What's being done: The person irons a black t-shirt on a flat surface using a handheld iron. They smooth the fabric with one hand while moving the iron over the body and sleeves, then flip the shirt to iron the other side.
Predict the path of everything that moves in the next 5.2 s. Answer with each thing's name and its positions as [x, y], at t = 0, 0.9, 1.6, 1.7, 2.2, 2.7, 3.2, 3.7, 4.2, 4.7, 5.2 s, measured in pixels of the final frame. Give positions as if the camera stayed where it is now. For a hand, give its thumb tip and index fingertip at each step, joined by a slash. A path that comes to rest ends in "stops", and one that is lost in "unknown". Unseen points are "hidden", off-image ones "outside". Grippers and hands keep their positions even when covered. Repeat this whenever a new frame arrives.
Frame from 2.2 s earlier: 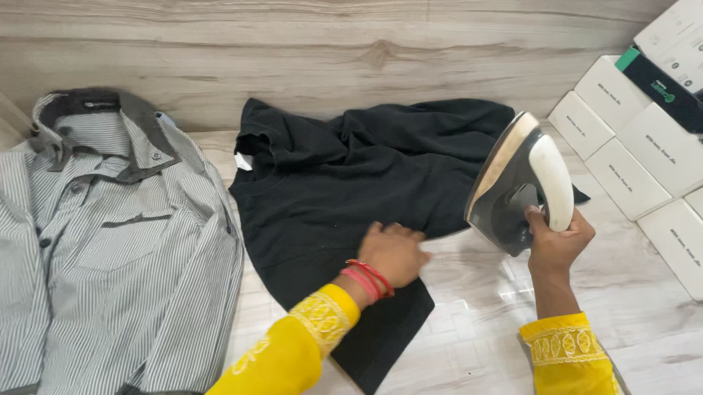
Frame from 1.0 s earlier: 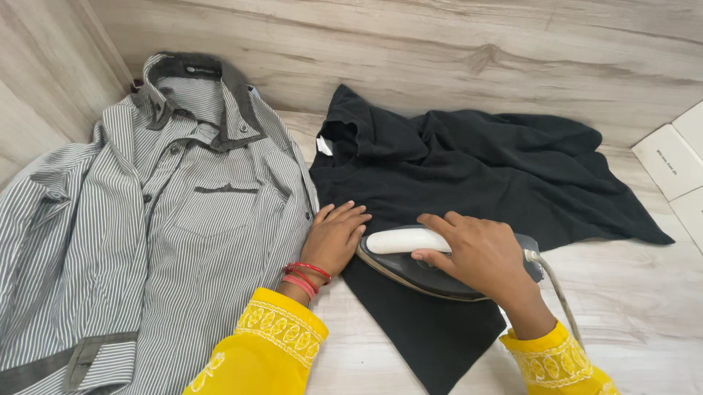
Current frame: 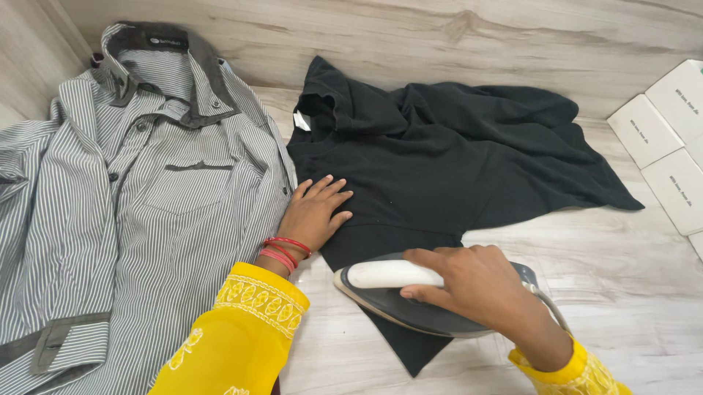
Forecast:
grey iron with white handle: [431, 294] [468, 291] [496, 277] [496, 268] [482, 276] [447, 267] [401, 258] [410, 288] [419, 345] [510, 305] [467, 236]
black t-shirt: [442, 170] [442, 170] [442, 170] [442, 170] [442, 170] [442, 170] [442, 170] [442, 170] [442, 170] [439, 166] [448, 200]
left hand: [349, 215]/[350, 192] [350, 216]/[350, 194] [418, 367]/[417, 344] [418, 367]/[416, 344] [382, 271]/[383, 244] [357, 253]/[358, 211] [332, 199]/[348, 200] [342, 226]/[352, 214] [349, 244]/[359, 222] [429, 286]/[451, 251] [454, 390]/[462, 333]
right hand: [404, 295]/[406, 254] [436, 279]/[445, 243] [487, 247]/[491, 216] [485, 238]/[489, 208] [464, 257]/[456, 222] [429, 252]/[416, 215] [378, 242]/[364, 207] [387, 284]/[369, 243] [406, 371]/[372, 329] [513, 307]/[502, 256] [450, 216]/[438, 180]

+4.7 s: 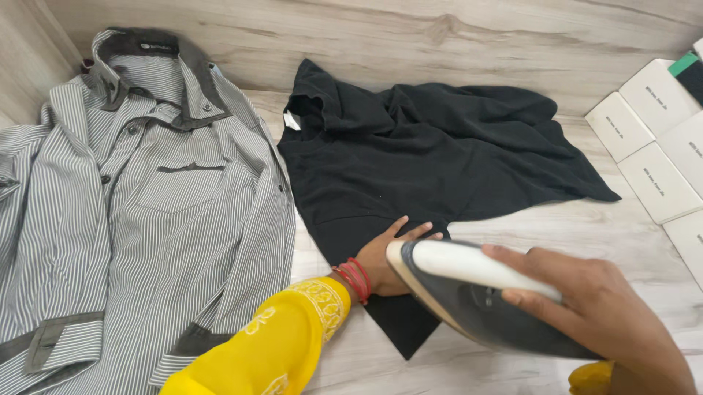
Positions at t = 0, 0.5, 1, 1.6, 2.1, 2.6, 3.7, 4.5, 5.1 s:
grey iron with white handle: [500, 294] [458, 230] [415, 199] [408, 218] [388, 189] [381, 215] [358, 243] [424, 215] [479, 186]
black t-shirt: [431, 165] [439, 196] [429, 201] stops
left hand: [422, 281]/[443, 246] [448, 381]/[455, 326] [437, 347]/[431, 331] [326, 202]/[330, 179] [316, 199]/[319, 177] [300, 192]/[308, 172] [282, 198]/[295, 172] [362, 175]/[364, 160] [381, 206]/[374, 176]
right hand: [503, 296]/[491, 248] [442, 211]/[430, 177] [394, 164]/[398, 141] [388, 197]/[382, 172] [370, 161]/[371, 140] [362, 198]/[349, 174] [369, 249]/[328, 226] [399, 197]/[388, 170] [461, 164]/[465, 142]

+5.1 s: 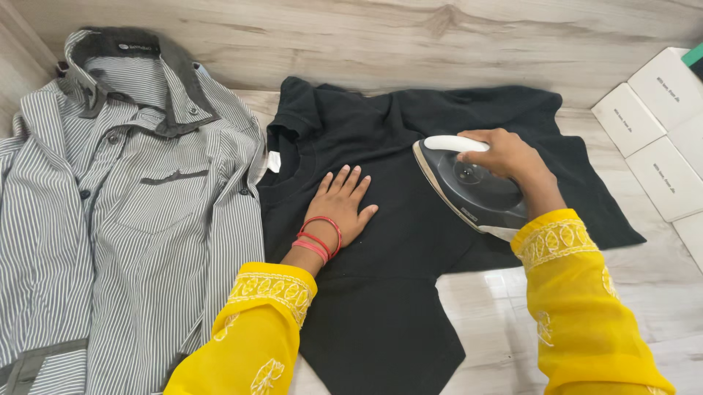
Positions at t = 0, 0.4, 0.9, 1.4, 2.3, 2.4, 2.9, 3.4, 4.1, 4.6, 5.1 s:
grey iron with white handle: [479, 183] [547, 231] [546, 244] [535, 214] [498, 264] [506, 260] [532, 207] [549, 258] [563, 206] [580, 231] [575, 212]
left hand: [376, 206]/[368, 174] [344, 206]/[339, 173] [425, 239]/[421, 210] [417, 224]/[416, 192] [394, 223]/[397, 198] [394, 225]/[397, 199] [398, 226]/[397, 195] [475, 230]/[475, 207] [471, 224]/[471, 196] stops
right hand: [460, 160]/[464, 136] [534, 214]/[531, 182] [538, 224]/[541, 217] [526, 193]/[530, 185] [485, 253]/[475, 243] [496, 252]/[486, 241] [521, 183]/[516, 170] [571, 248]/[570, 236] [591, 197]/[582, 183] [622, 220]/[604, 207] [595, 204]/[588, 181]

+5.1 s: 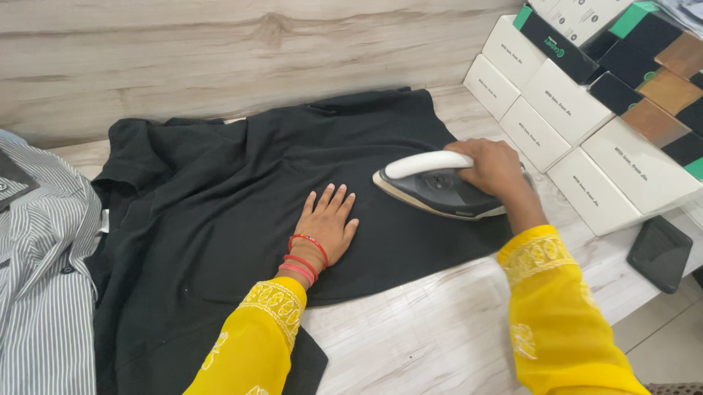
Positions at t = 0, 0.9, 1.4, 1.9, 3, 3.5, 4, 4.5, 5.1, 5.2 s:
grey iron with white handle: [448, 184] [459, 188] [423, 199] [407, 206] [512, 188] [573, 131] [588, 155] [546, 184] stops
black t-shirt: [294, 219] [294, 219] [294, 219] [294, 219] [294, 219] [294, 219] [294, 219] [294, 219] [320, 253] [328, 268]
left hand: [355, 223]/[351, 194] [355, 224]/[350, 196] [348, 215]/[346, 187] [322, 199]/[324, 177] [347, 222]/[345, 198] [348, 221]/[346, 193] [349, 221]/[346, 194] [313, 246]/[310, 206] [342, 316]/[330, 268] [363, 347]/[351, 294]
right hand: [462, 172]/[450, 153] [476, 173]/[464, 161] [437, 185]/[426, 173] [413, 186]/[406, 178] [515, 165]/[530, 150] [580, 143]/[608, 139] [571, 178]/[604, 177] [395, 208]/[405, 170] [403, 274]/[402, 231] [417, 289]/[412, 244]

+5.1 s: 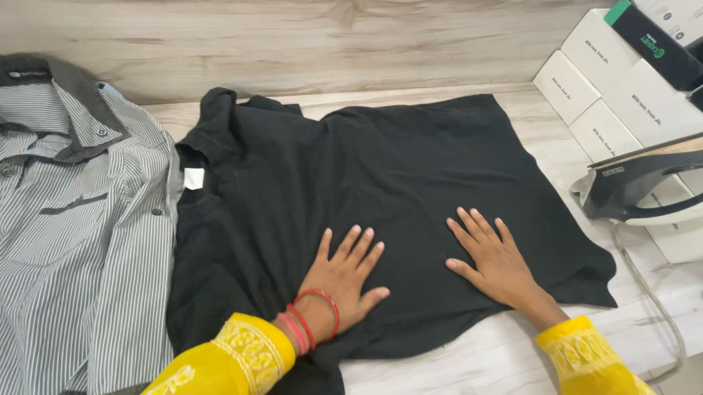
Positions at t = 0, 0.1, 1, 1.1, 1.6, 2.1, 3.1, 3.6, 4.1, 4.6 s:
grey iron with white handle: [650, 184] [650, 184] [650, 184] [650, 184] [650, 184] [650, 184] [650, 184] [650, 184] [650, 184] [646, 144]
black t-shirt: [373, 228] [381, 245] [386, 265] [386, 264] [378, 252] [385, 251] [356, 245] [354, 234] [358, 238] [366, 244]
left hand: [384, 295]/[377, 247] [402, 328]/[395, 275] [291, 165]/[289, 149] [261, 96]/[255, 83] [282, 143]/[268, 121] [284, 161]/[268, 144] [250, 152]/[229, 126] [400, 235]/[398, 195] [471, 332]/[474, 284] [546, 335]/[550, 329]
right hand: [448, 265]/[452, 221] [461, 281]/[463, 235] [347, 163]/[354, 142] [353, 155]/[363, 133] [403, 131]/[409, 119] [459, 134]/[478, 117] [398, 230]/[396, 189] [491, 264]/[497, 221] [657, 227]/outside [644, 155]/[666, 149]

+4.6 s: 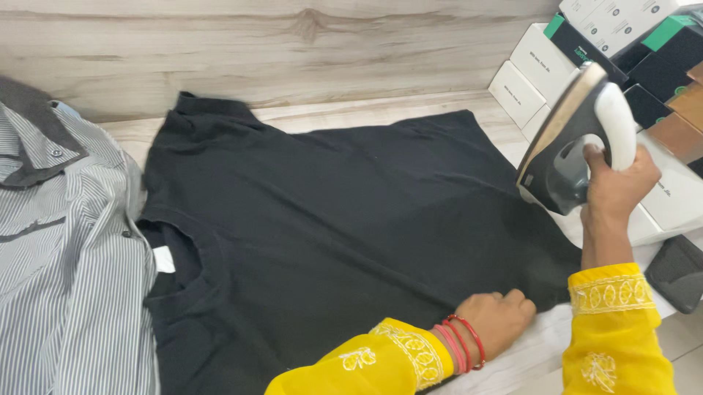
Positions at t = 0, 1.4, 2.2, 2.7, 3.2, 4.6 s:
grey iron with white handle: [576, 140] [213, 188] [266, 186] [325, 195] [327, 201] [429, 162]
left hand: [517, 321]/[520, 316] [191, 227]/[174, 199] [191, 225]/[173, 197] [187, 230]/[170, 202] [291, 212]/[282, 184] [313, 220]/[300, 188]
right hand: [584, 153]/[601, 146] [205, 172]/[190, 138] [271, 164]/[261, 131] [344, 173]/[336, 141] [336, 179]/[329, 146] [442, 155]/[441, 137]

